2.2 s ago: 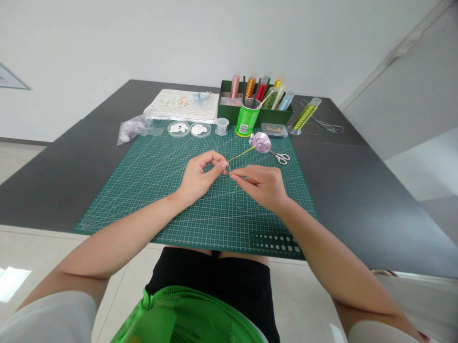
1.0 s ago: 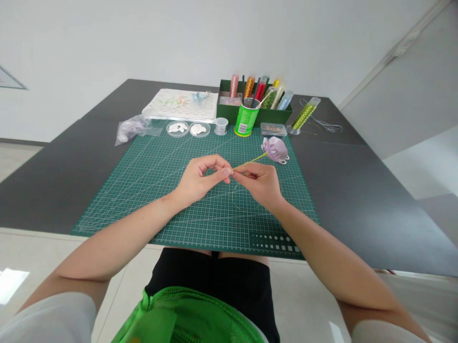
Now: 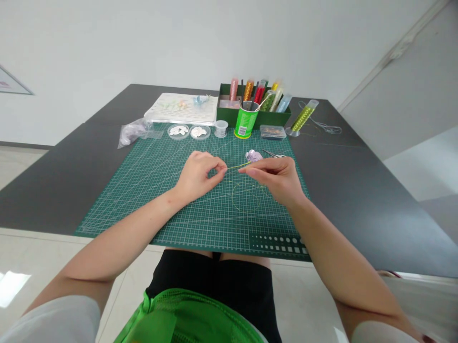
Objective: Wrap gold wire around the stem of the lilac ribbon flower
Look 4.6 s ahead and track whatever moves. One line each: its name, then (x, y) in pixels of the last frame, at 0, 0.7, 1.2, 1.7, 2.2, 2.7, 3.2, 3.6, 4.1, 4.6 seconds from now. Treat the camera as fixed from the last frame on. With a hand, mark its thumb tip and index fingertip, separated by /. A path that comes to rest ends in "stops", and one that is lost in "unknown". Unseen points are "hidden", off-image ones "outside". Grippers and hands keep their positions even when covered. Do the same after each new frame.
lilac ribbon flower with green stem: (253, 156) (267, 198) (275, 206) (284, 205) (260, 188) (268, 184) (247, 135) (236, 111) (256, 140) (259, 144)
thin gold wire: (247, 189) (244, 173) (242, 178) (258, 210) (250, 170) (266, 162) (299, 154) (271, 171) (305, 176) (261, 167)
left hand: (225, 170)/(224, 174) (236, 193)/(230, 198) (237, 198)/(234, 203) (237, 191)/(235, 194) (232, 185)/(227, 190) (226, 177)/(219, 180) (196, 142)/(187, 152) (187, 131)/(179, 145) (214, 152)/(207, 158) (217, 155)/(210, 162)
right hand: (242, 171)/(238, 174) (254, 154)/(245, 153) (248, 159)/(240, 158) (239, 169)/(232, 170) (271, 141)/(271, 155) (313, 138)/(305, 149) (343, 146)/(330, 158) (342, 149)/(333, 158) (244, 164)/(240, 171) (295, 152)/(285, 135)

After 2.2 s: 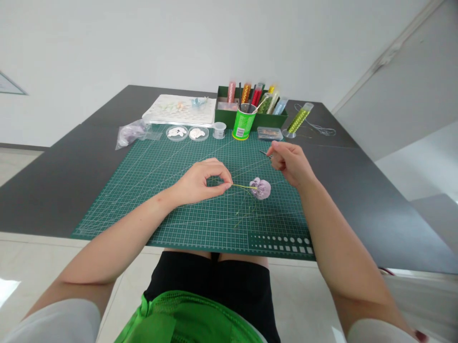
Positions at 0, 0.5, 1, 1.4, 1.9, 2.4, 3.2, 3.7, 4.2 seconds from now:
lilac ribbon flower with green stem: (259, 189) (267, 184) (246, 137) (235, 114) (254, 142) (258, 146) (260, 148) (257, 149) (258, 143)
thin gold wire: (248, 171) (263, 163) (295, 156) (269, 172) (301, 176) (259, 168) (304, 167) stops
left hand: (231, 185)/(227, 190) (226, 177)/(219, 180) (196, 143)/(188, 153) (188, 133)/(179, 146) (214, 153)/(206, 160) (217, 156)/(210, 163) (231, 165)/(227, 171) stops
right hand: (269, 143)/(269, 156) (308, 139)/(302, 150) (337, 147)/(325, 159) (336, 150)/(328, 159) (243, 165)/(239, 172) (292, 153)/(282, 137) (235, 158)/(231, 166) (235, 155)/(219, 157) (231, 159)/(230, 165)

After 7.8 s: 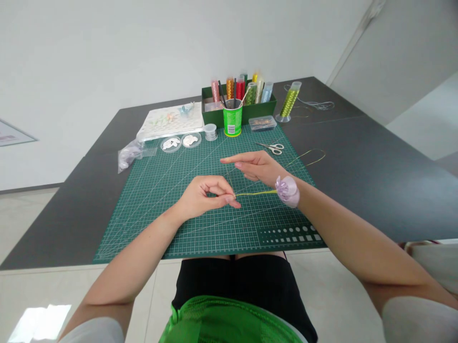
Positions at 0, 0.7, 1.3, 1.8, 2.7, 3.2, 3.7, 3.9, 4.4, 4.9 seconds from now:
lilac ribbon flower with green stem: (286, 191) (237, 138) (239, 151) (236, 155) (278, 200) (274, 183) (243, 143) (244, 140) (237, 134) (243, 140)
thin gold wire: (304, 154) (296, 158) (296, 158) (299, 156) (301, 155) (297, 157) (284, 164) (283, 164) (286, 164) (282, 164)
left hand: (238, 199)/(232, 202) (206, 162)/(203, 168) (209, 168)/(209, 173) (210, 170)/(210, 175) (236, 198)/(229, 204) (228, 187)/(224, 194) (210, 165)/(207, 173) (210, 165)/(207, 173) (204, 162)/(198, 169) (209, 164)/(205, 170)
right hand: (233, 166)/(219, 164) (229, 189)/(218, 191) (236, 202)/(229, 202) (243, 200)/(236, 202) (241, 161)/(229, 157) (230, 181)/(222, 177) (225, 201)/(216, 196) (222, 206)/(210, 197) (230, 159)/(226, 168) (224, 170)/(215, 159)

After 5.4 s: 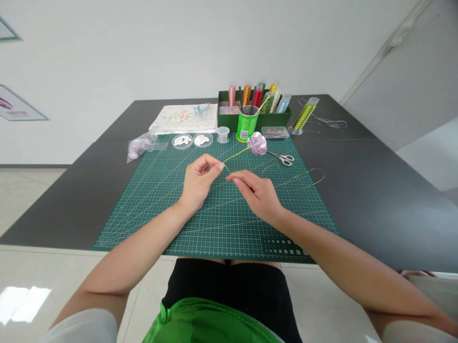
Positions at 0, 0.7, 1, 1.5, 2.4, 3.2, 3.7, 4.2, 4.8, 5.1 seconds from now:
lilac ribbon flower with green stem: (257, 144) (260, 162) (271, 188) (297, 207) (261, 145) (253, 154) (268, 189) (288, 203) (287, 176) (278, 157)
thin gold wire: (297, 177) (317, 170) (324, 172) (316, 169) (310, 171) (314, 170) (320, 171) (316, 170) stops
left hand: (225, 164)/(220, 170) (232, 176)/(232, 182) (241, 190)/(239, 195) (252, 206)/(249, 209) (228, 170)/(222, 178) (224, 172)/(222, 178) (235, 189)/(234, 195) (247, 201)/(243, 206) (238, 184)/(234, 193) (232, 176)/(229, 185)
right hand: (232, 179)/(224, 183) (252, 174)/(243, 181) (259, 168)/(250, 169) (254, 166)/(244, 167) (244, 187)/(236, 189) (256, 206)/(248, 209) (263, 185)/(252, 189) (264, 168)/(245, 169) (252, 180)/(239, 181) (245, 192)/(229, 193)

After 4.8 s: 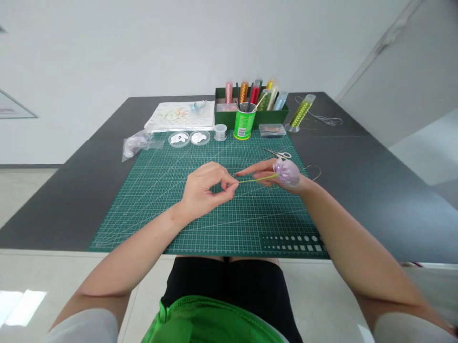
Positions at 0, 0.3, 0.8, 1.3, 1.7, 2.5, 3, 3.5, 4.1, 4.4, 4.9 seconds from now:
lilac ribbon flower with green stem: (286, 172) (277, 154) (271, 147) (265, 142) (265, 149) (266, 142) (263, 140) (264, 147) (252, 147) (272, 187) (283, 203)
thin gold wire: (311, 167) (310, 167) (311, 168) (311, 167) (295, 174) (298, 173) (300, 172) (300, 171) (311, 169) (246, 180) (251, 179)
left hand: (237, 182)/(232, 191) (230, 173)/(227, 182) (232, 167)/(219, 176) (231, 164)/(218, 173) (234, 170)/(226, 178) (234, 168)/(236, 176) (239, 174)/(236, 178) (235, 168)/(231, 175) (229, 168)/(227, 174) (239, 189)/(238, 194) (248, 202)/(244, 207)
right hand: (250, 177)/(237, 179) (243, 190)/(228, 191) (248, 157)/(248, 168) (258, 155)/(251, 159) (232, 172)/(223, 166) (236, 168)/(238, 172) (236, 168)/(238, 174) (237, 170)/(234, 173) (242, 190)/(237, 193) (254, 175)/(247, 176) (256, 163)/(249, 159)

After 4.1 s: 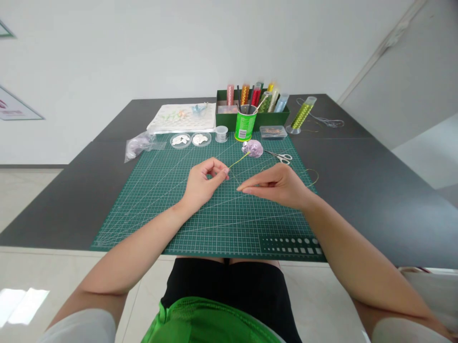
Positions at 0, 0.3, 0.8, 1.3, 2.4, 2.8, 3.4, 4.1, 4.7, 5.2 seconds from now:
lilac ribbon flower with green stem: (252, 149) (271, 188) (282, 205) (295, 205) (267, 160) (256, 154) (249, 154) (265, 167) (253, 145) (253, 147)
thin gold wire: (309, 171) (245, 182) (250, 181) (245, 184) (244, 197) (260, 191) (243, 186) (257, 186) (259, 167) (291, 176)
left hand: (229, 169)/(226, 175) (239, 190)/(238, 195) (247, 204)/(243, 208) (249, 205)/(244, 208) (232, 173)/(223, 177) (227, 170)/(221, 173) (226, 172)/(223, 176) (233, 178)/(222, 180) (218, 163)/(209, 169) (222, 165)/(214, 171)
right hand: (241, 192)/(237, 194) (252, 176)/(246, 178) (255, 164)/(248, 161) (244, 170)/(237, 169) (235, 191)/(227, 192) (273, 151)/(264, 150) (242, 167)/(249, 177) (271, 148)/(270, 158) (292, 151)/(285, 139) (222, 188)/(220, 187)

